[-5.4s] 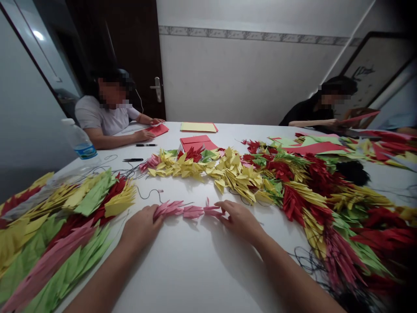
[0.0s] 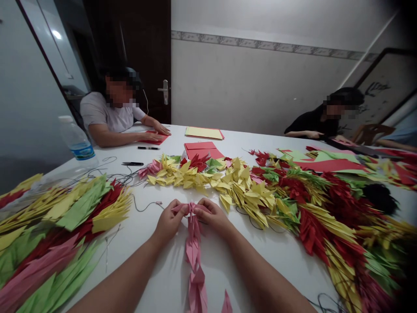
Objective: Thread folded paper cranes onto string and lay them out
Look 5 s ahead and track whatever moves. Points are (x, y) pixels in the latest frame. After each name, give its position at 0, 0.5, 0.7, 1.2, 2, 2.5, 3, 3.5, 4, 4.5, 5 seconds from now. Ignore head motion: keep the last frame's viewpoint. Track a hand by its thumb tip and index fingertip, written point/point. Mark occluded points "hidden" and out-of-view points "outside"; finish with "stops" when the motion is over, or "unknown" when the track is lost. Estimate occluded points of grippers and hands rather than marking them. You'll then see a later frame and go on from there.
string of pink paper cranes: (194, 258) (194, 256) (195, 256) (195, 257) (195, 259) (195, 259) (195, 256) (195, 257) (197, 248) stops
left hand: (188, 204)/(182, 213) (188, 203)/(182, 213) (187, 203)/(182, 212) (189, 204)/(181, 212) (192, 209)/(180, 212) (187, 203)/(186, 209) (182, 200)/(182, 203) (182, 199)/(182, 202) (180, 200)/(181, 198) (181, 201)/(179, 193) (190, 211)/(182, 204)
right hand: (194, 208)/(200, 212) (195, 207)/(200, 211) (194, 207)/(201, 210) (193, 207)/(198, 212) (192, 211)/(196, 211) (198, 205)/(200, 207) (203, 210)/(205, 211) (193, 224)/(197, 226) (197, 216)/(197, 216) (194, 210)/(198, 211) (199, 208)/(202, 212)

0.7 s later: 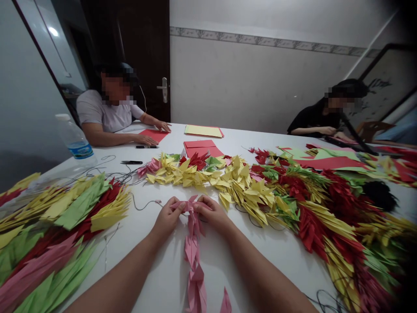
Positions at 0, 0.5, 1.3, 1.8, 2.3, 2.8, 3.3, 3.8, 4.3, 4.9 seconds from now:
string of pink paper cranes: (194, 254) (194, 255) (194, 257) (194, 257) (194, 255) (194, 256) (196, 247) stops
left hand: (186, 201)/(181, 210) (188, 203)/(180, 211) (191, 208)/(179, 211) (186, 201)/(185, 208) (181, 198)/(181, 202) (181, 198)/(181, 201) (179, 199)/(180, 197) (180, 200)/(178, 192) (189, 209)/(181, 203) (185, 204)/(179, 213)
right hand: (193, 205)/(200, 209) (192, 206)/(197, 210) (191, 209)/(195, 209) (197, 203)/(199, 205) (202, 209)/(204, 209) (192, 222)/(196, 224) (196, 214)/(196, 215) (193, 209)/(197, 209) (198, 207)/(202, 210) (194, 206)/(196, 209)

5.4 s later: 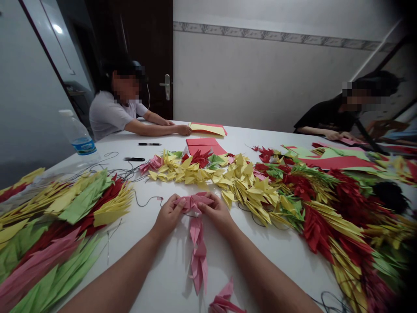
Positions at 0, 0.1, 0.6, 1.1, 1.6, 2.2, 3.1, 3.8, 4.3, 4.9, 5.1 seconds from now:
left hand: (186, 199)/(182, 208) (186, 198)/(182, 208) (186, 198)/(182, 207) (187, 200)/(182, 208) (186, 199)/(182, 206) (191, 204)/(180, 208) (190, 201)/(185, 206) (192, 205)/(186, 212) (189, 204)/(188, 204) (191, 209)/(190, 207) (195, 212)/(190, 205)
right hand: (198, 203)/(202, 202) (198, 203)/(203, 199) (200, 204)/(201, 203) (198, 199)/(203, 205) (196, 204)/(202, 205) (194, 207)/(202, 207) (192, 211)/(198, 211) (195, 205)/(198, 207) (202, 199)/(203, 201) (207, 196)/(208, 198) (206, 197)/(206, 198)

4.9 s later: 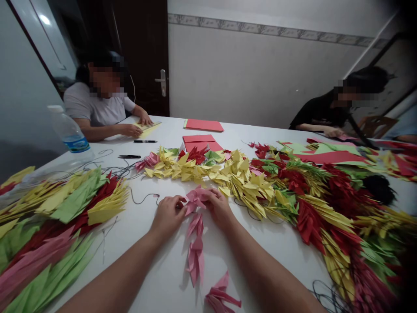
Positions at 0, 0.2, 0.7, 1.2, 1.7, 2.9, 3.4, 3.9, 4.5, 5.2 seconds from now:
string of pink paper cranes: (196, 235) (196, 235) (197, 234) (194, 232) (193, 228) (189, 224) stops
left hand: (188, 206)/(186, 204) (192, 208)/(187, 201) (177, 199)/(181, 196) (177, 201)/(180, 197) (171, 199)/(172, 186) (187, 205)/(185, 210) (186, 202)/(184, 205) (186, 201)/(182, 206) (186, 200)/(179, 207) (185, 201)/(177, 209)
right hand: (203, 192)/(204, 194) (202, 193)/(203, 194) (199, 194)/(199, 197) (192, 198)/(192, 196) (204, 201)/(210, 214) (193, 207)/(197, 213) (194, 207)/(196, 206) (193, 204)/(193, 203) (190, 205)/(194, 206) (189, 205)/(198, 207)

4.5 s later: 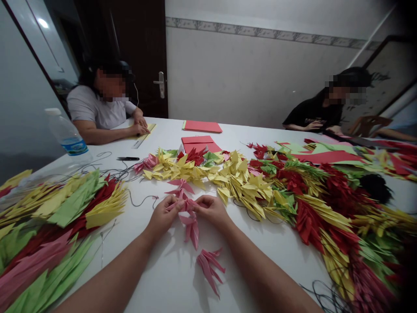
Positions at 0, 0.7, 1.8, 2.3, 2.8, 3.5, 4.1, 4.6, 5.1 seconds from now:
string of pink paper cranes: (190, 223) (191, 223) (189, 222) (189, 222) (187, 219) (191, 218) (191, 216) (192, 213) (190, 209)
left hand: (185, 202)/(178, 209) (184, 203)/(176, 210) (182, 200)/(174, 208) (180, 197)/(174, 205) (175, 195)/(171, 202) (174, 195)/(171, 203) (177, 201)/(175, 197) (187, 207)/(185, 212) (185, 204)/(180, 211)
right hand: (189, 207)/(193, 207) (188, 207)/(197, 209) (193, 201)/(195, 206) (196, 199)/(199, 206) (198, 217)/(193, 215) (193, 218)/(196, 220) (190, 215)/(198, 220) (193, 209)/(200, 212) (198, 209)/(197, 206)

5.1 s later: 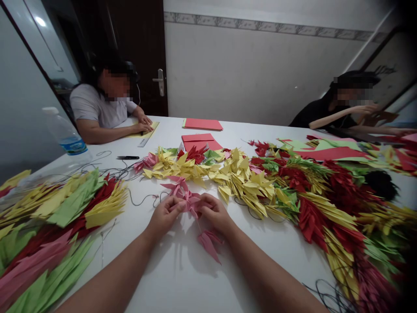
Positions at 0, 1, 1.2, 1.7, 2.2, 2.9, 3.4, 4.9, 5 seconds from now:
string of pink paper cranes: (190, 208) (190, 209) (190, 209) (190, 209) (188, 204) (187, 201) (187, 203) (184, 200) (184, 200)
left hand: (185, 203)/(180, 211) (185, 204)/(178, 211) (183, 203)/(177, 209) (183, 202)/(176, 208) (183, 199)/(178, 207) (180, 200)/(178, 204) (176, 202)/(174, 201) (189, 205)/(186, 214) (189, 206)/(186, 215)
right hand: (198, 208)/(198, 205) (194, 202)/(201, 206) (193, 203)/(201, 206) (192, 208)/(200, 206) (207, 217)/(211, 218) (199, 222)/(203, 225) (201, 214)/(207, 218) (195, 210)/(198, 211) (194, 213)/(197, 212)

